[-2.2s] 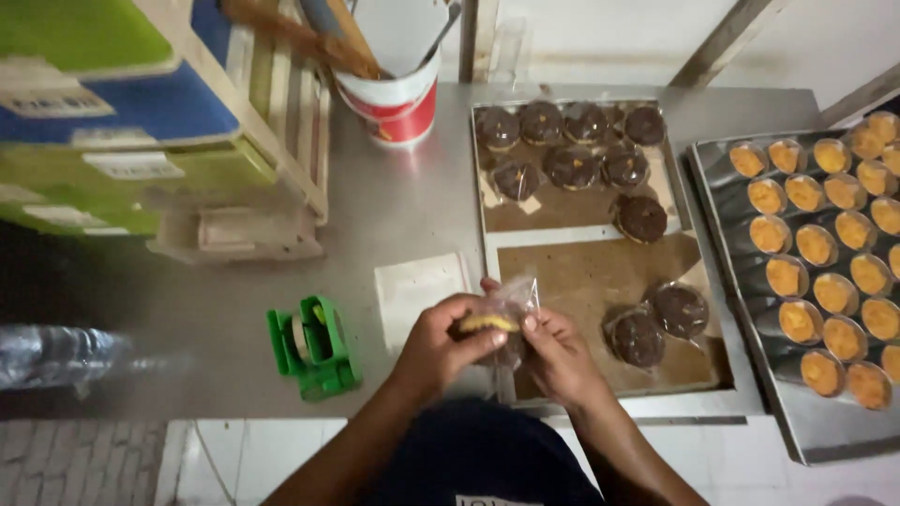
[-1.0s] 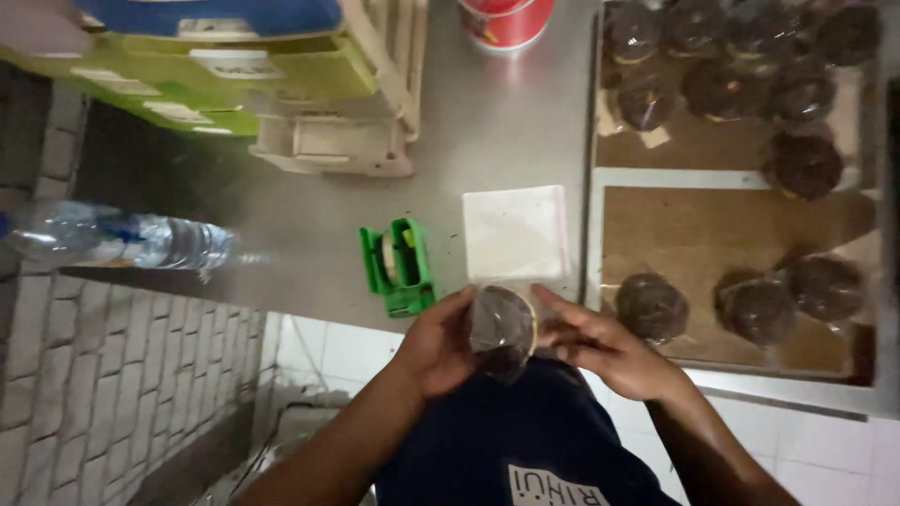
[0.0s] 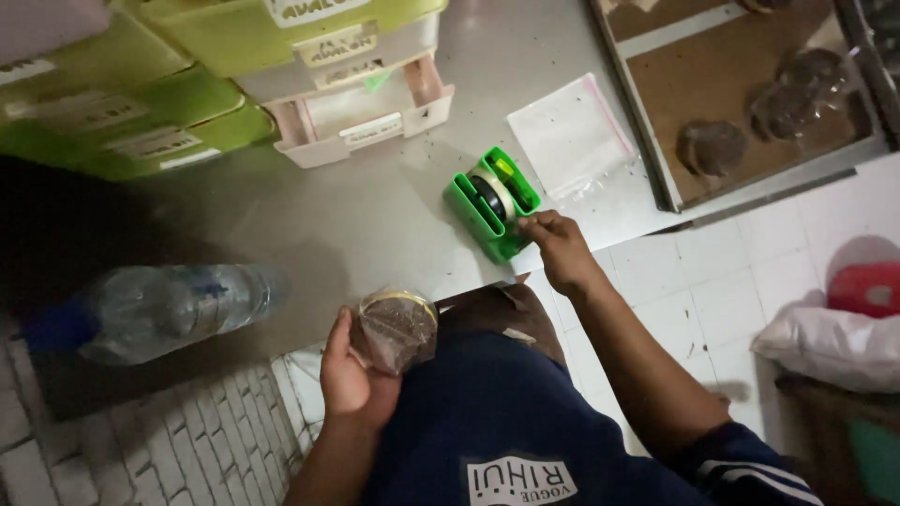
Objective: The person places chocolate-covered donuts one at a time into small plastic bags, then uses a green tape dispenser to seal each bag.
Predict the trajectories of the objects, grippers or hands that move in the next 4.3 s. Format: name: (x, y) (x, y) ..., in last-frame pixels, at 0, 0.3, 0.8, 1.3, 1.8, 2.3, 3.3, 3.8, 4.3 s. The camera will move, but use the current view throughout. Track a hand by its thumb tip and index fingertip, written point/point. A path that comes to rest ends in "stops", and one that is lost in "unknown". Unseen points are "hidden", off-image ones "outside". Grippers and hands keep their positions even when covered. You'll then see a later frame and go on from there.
bagged chocolate donut: (395, 330) (404, 341) (400, 462) (434, 461) (505, 297) (736, 133) (682, 50) stops
small clear plastic bag: hidden hidden hidden hidden hidden hidden (555, 133) (561, 142) (552, 152)
left hand: (347, 311)/(365, 301) (359, 314)/(390, 304) (408, 497)/(432, 454) outside/(450, 493) (421, 273)/(471, 235) (483, 258)/(490, 242) (564, 166)/(563, 178) (580, 150)/(589, 145) (594, 177)/(585, 173)
right hand: (521, 225)/(520, 234) (538, 256)/(538, 258) (554, 343)/(573, 365) (472, 443)/(521, 426) (603, 261)/(525, 229) (788, 108)/(720, 110) (599, 200)/(581, 187) (576, 188)/(576, 187) (594, 193)/(592, 186)

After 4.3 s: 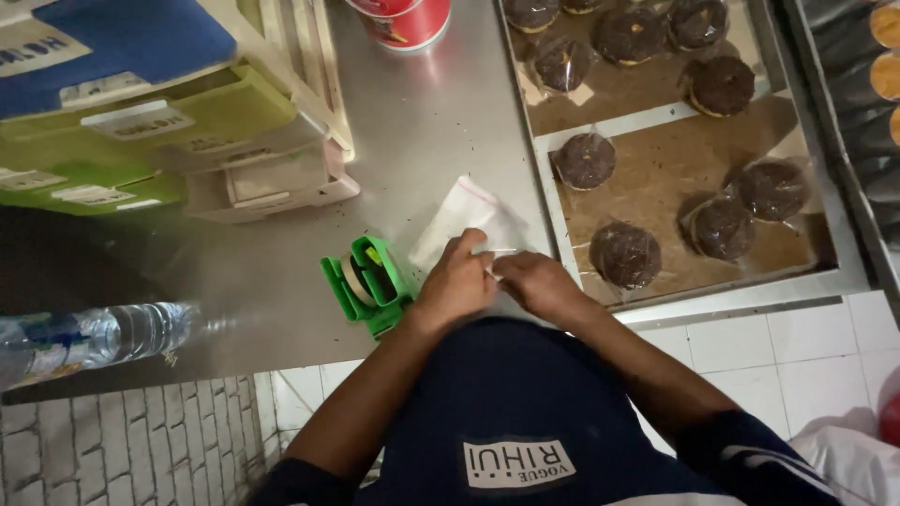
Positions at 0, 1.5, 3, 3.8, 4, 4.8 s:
small clear plastic bag: (467, 236) (504, 280) (533, 257) (484, 260) (429, 257) (365, 277)
stack of plastic bags: (461, 228) (486, 239) stops
left hand: (495, 271)/(490, 264) (485, 262)/(485, 262) (508, 284)/(495, 199) (447, 195)/(481, 189) (384, 208)/(412, 195) (314, 234)/(319, 242)
right hand: (501, 284)/(499, 277) (533, 264)/(530, 257) (549, 285)/(540, 244) (531, 304)/(539, 285) (622, 226)/(643, 208) (731, 114)/(711, 103)

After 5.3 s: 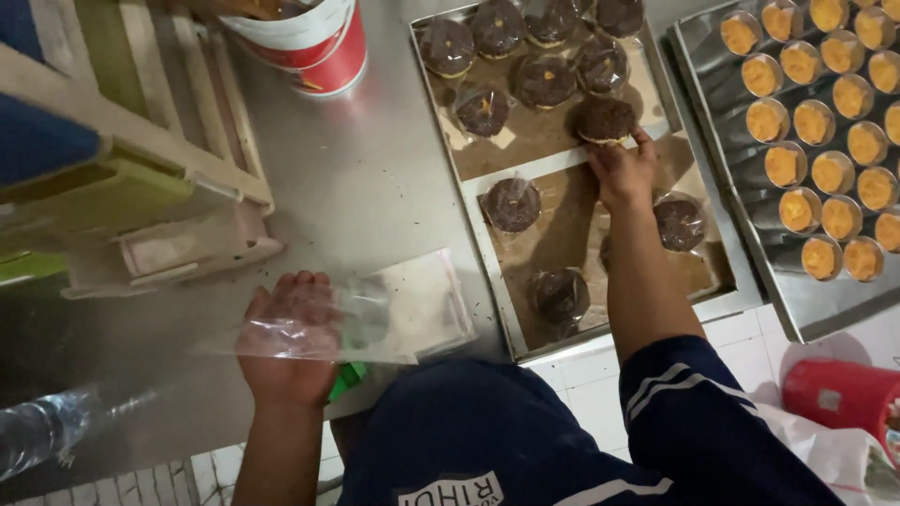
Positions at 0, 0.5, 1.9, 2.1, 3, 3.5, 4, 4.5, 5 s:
chocolate-covered donut: (605, 119) (605, 138) (468, 336) (458, 333) (396, 334) (420, 313) (448, 303) (451, 311) (428, 325)
small clear plastic bag: (312, 326) (305, 316) (406, 301) (439, 321) (421, 317) (427, 296) (454, 276) (455, 280) (434, 294)
left hand: (260, 289)/(289, 280) (246, 300)/(269, 288) (330, 275)/(371, 252) (349, 270)/(399, 255) (292, 301)/(380, 259) (375, 276)/(420, 265) (414, 281)/(421, 256) (402, 292)/(414, 267) (422, 307)/(415, 278)
right hand: (613, 142)/(637, 125) (619, 161)/(633, 145) (504, 354)/(503, 305) (492, 354)/(488, 304) (492, 293)/(484, 291) (550, 218)/(484, 222) (484, 244)/(457, 228) (486, 249)/(453, 238) (477, 335)/(481, 245)

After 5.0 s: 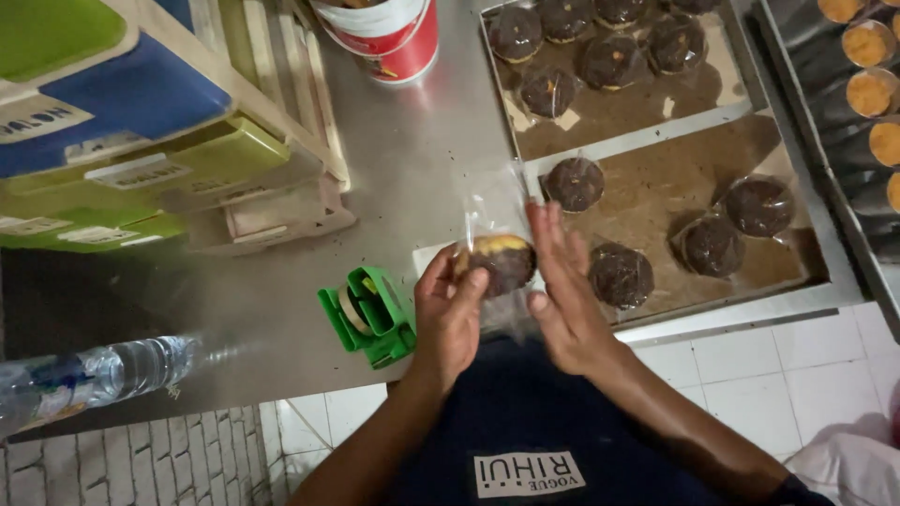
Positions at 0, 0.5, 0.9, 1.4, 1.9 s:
chocolate-covered donut: (496, 263) (502, 299) (520, 313) (482, 320) (302, 403)
small clear plastic bag: (499, 253) (509, 299) (520, 310) (484, 319) (304, 401)
left hand: (487, 267)/(480, 242) (520, 312)/(499, 248) (518, 297)/(516, 286) (457, 285)/(473, 275) (263, 383)/(305, 369)
right hand: (541, 289)/(547, 206) (533, 261)/(526, 259) (580, 231)/(583, 210) (512, 291)/(486, 264) (447, 342)/(440, 325)

